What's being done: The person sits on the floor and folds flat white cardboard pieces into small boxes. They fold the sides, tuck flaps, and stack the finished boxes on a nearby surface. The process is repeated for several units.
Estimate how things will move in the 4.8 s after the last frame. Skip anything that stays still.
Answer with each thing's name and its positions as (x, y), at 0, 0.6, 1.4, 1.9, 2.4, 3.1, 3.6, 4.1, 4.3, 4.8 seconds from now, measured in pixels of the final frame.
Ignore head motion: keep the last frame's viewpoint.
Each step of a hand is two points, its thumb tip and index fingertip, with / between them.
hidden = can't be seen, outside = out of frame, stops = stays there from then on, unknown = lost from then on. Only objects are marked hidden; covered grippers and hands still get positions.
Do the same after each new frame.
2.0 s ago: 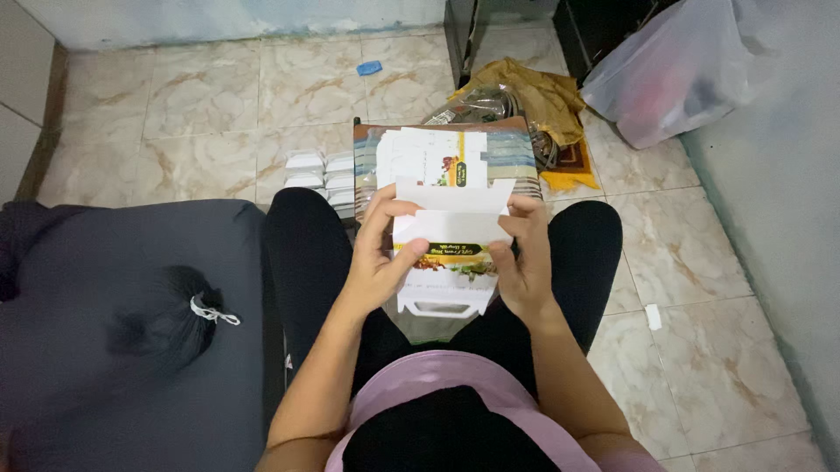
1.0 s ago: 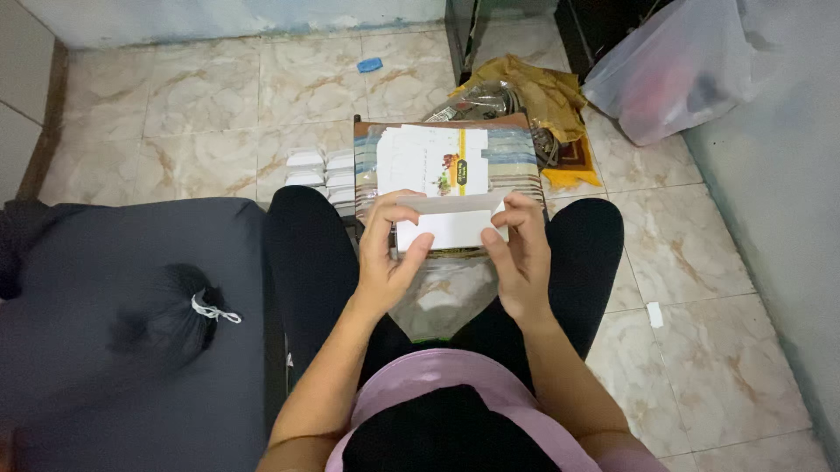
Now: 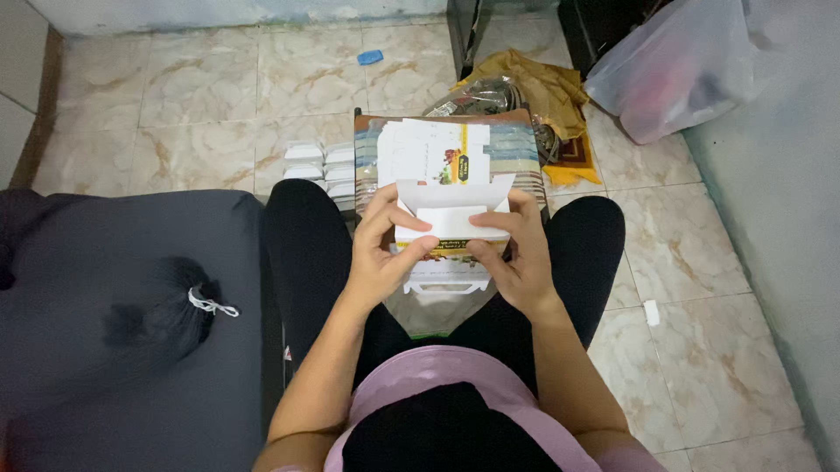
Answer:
white printed cardboard box with handle: (450, 236) (426, 189) (443, 229) (445, 244) (437, 241) (436, 210) (418, 199) (411, 195) (406, 187) (415, 203)
left hand: (435, 242)/(427, 230) (436, 214)/(395, 194) (423, 223)/(365, 163) (423, 218)/(420, 217) (413, 223)/(411, 229) (435, 238)/(414, 211) (424, 232)/(406, 214) (419, 229)/(409, 214) (418, 231)/(414, 216) (416, 231)/(399, 210)
right hand: (468, 246)/(476, 221) (446, 237)/(458, 193) (460, 238)/(471, 198) (480, 218)/(470, 202) (444, 251)/(459, 227) (484, 223)/(503, 190) (467, 183)/(472, 184) (461, 178)/(470, 181) (463, 180)/(470, 181) (472, 186)/(476, 185)

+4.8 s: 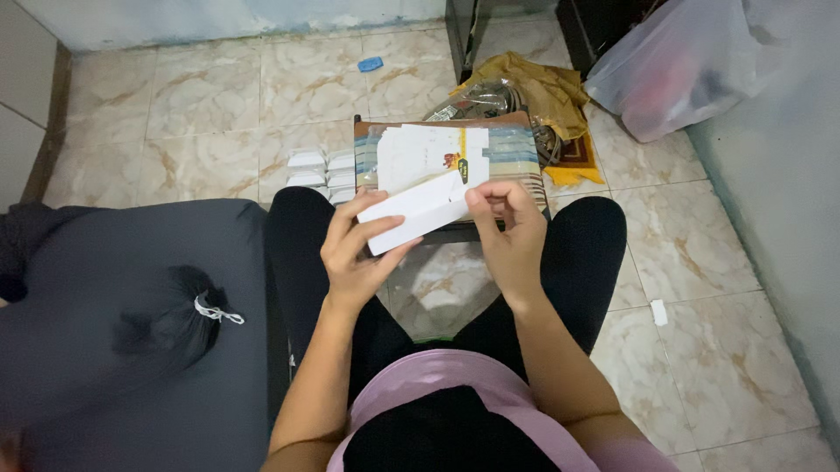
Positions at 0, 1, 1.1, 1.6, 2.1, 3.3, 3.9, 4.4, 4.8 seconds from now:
white printed cardboard box with handle: (415, 212) (409, 211) (420, 213) (424, 220) (425, 221) (430, 204) (438, 194) (440, 199) (437, 227)
left hand: (416, 239)/(399, 219) (424, 243)/(420, 224) (423, 242)/(413, 222) (423, 246)/(401, 212) (422, 249)/(389, 198) (396, 211)/(381, 183) (400, 205)/(392, 175) (399, 217)/(393, 174) (390, 226)/(399, 196)
right hand: (471, 194)/(475, 193) (462, 198)/(465, 200) (462, 198)/(478, 176) (468, 210)/(455, 182) (460, 228)/(472, 172) (457, 242)/(452, 208) (464, 239)/(456, 211) (464, 241)/(455, 216) (453, 255)/(483, 216)

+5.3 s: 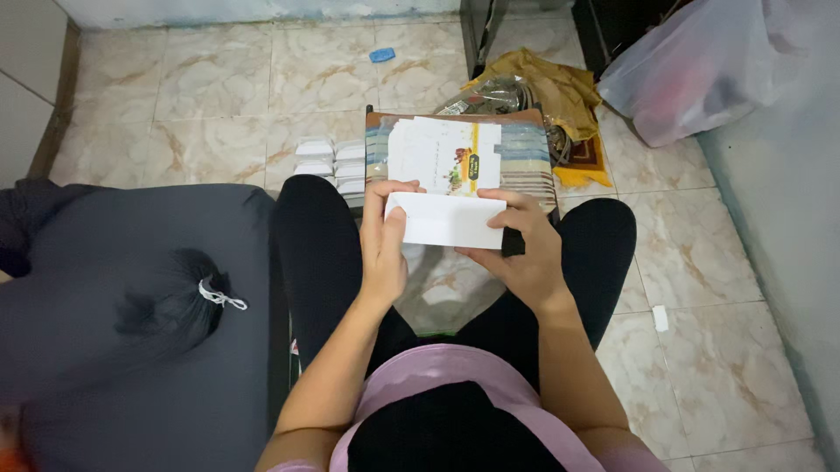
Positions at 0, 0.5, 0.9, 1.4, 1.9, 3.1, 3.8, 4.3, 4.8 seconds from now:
white printed cardboard box with handle: (445, 219) (459, 209) (457, 207) (428, 198) (428, 193) (447, 199) (456, 216) (465, 240) (464, 229)
left hand: (397, 208)/(410, 191) (422, 232)/(385, 177) (419, 221)/(407, 185) (369, 179)/(363, 165) (361, 179)/(373, 181) (440, 251)/(380, 201) (433, 236)/(422, 195) (449, 263)/(449, 219) (443, 257)/(431, 210)
right hand: (458, 249)/(494, 223) (473, 232)/(515, 184) (472, 231)/(513, 182) (522, 193)/(525, 154) (485, 212)/(498, 170) (478, 236)/(520, 183) (481, 238)/(502, 202) (479, 263)/(490, 231) (498, 234)/(516, 219)

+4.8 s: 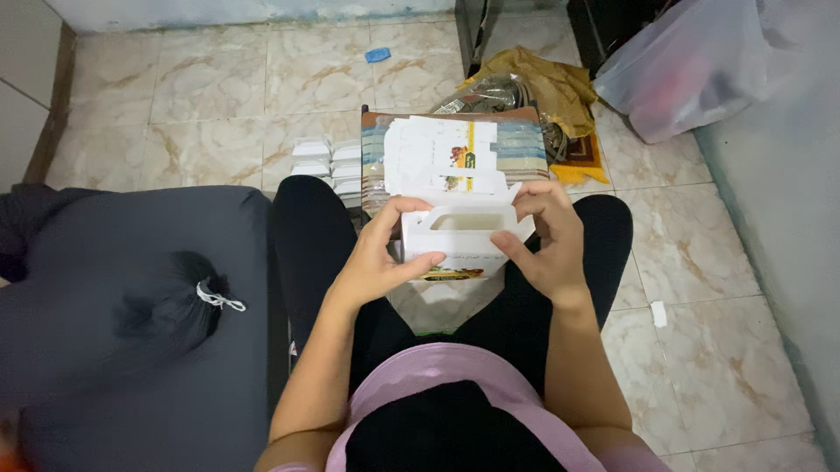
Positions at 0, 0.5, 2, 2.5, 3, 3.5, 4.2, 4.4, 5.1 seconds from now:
white printed cardboard box with handle: (459, 229) (457, 234) (435, 241) (442, 231) (426, 198) (447, 190) (465, 228) (454, 216) (450, 223)
left hand: (439, 258)/(426, 211) (438, 244)/(404, 196) (432, 238)/(402, 174) (443, 247)/(423, 180) (432, 222)/(396, 181) (454, 250)/(427, 212) (447, 251)/(434, 211) (441, 242)/(424, 203) (445, 247)/(423, 207)
right hand: (493, 234)/(511, 219) (495, 229)/(503, 215) (447, 250)/(447, 221) (446, 252)/(433, 216) (499, 198)/(507, 193) (481, 196)/(470, 192) (556, 179)/(523, 179) (499, 216)/(507, 191) (467, 230)/(478, 204)

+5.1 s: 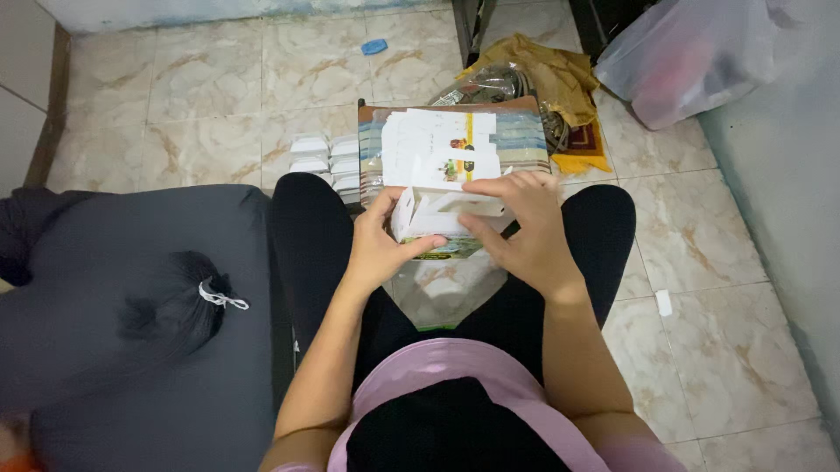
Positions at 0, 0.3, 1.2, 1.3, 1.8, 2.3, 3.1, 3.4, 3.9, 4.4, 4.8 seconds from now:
white printed cardboard box with handle: (446, 216) (443, 220) (433, 215) (438, 215) (435, 213) (439, 225) (441, 226) (442, 231) (444, 236) stops
left hand: (443, 240)/(419, 200) (445, 248)/(423, 205) (435, 238)/(414, 201) (430, 236)/(407, 199) (425, 233)/(402, 197) (431, 244)/(415, 201) (440, 238)/(421, 200) (446, 243)/(427, 203) (448, 242)/(434, 206) (444, 245)/(421, 188) (445, 245)/(415, 194)
right hand: (464, 223)/(474, 196) (454, 217)/(462, 200) (453, 218)/(441, 189) (470, 214)/(467, 176) (474, 214)/(474, 196) (462, 226)/(469, 183) (470, 195)/(461, 172) (466, 198)/(462, 180) (469, 192)/(471, 189) (455, 200)/(453, 194) (453, 203)/(451, 197)

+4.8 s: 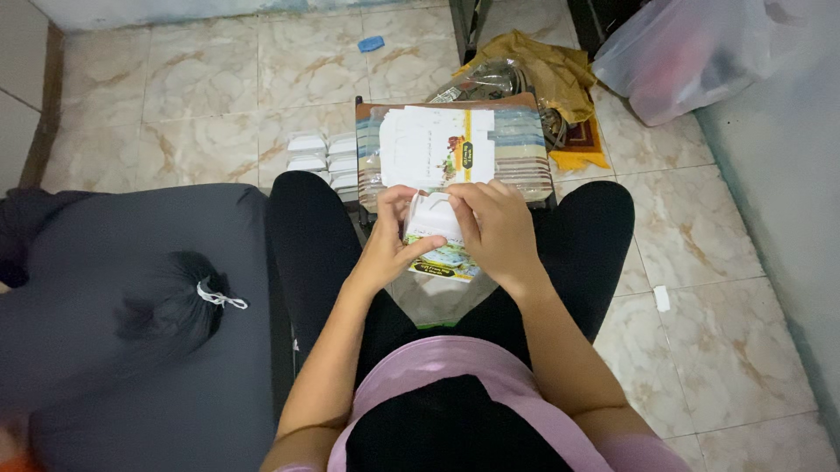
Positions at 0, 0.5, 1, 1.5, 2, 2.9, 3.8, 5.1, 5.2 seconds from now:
white printed cardboard box with handle: (440, 236) (441, 241) (439, 241) (436, 243) (437, 245) (434, 217) (444, 221) (442, 240) (443, 240)
left hand: (444, 242)/(414, 192) (429, 224)/(422, 198) (424, 218)/(427, 191) (415, 208)/(421, 202) (414, 213)/(416, 210) (420, 213)/(400, 187) (428, 212)/(400, 169) (423, 218)/(420, 200) (426, 219)/(422, 199)
right hand: (452, 201)/(450, 195) (442, 207)/(448, 207) (452, 201)/(452, 202) (443, 206)/(447, 199) (441, 215)/(444, 206) (494, 172)/(493, 160) (465, 198)/(466, 197) (449, 206)/(454, 201) (449, 208)/(455, 202)

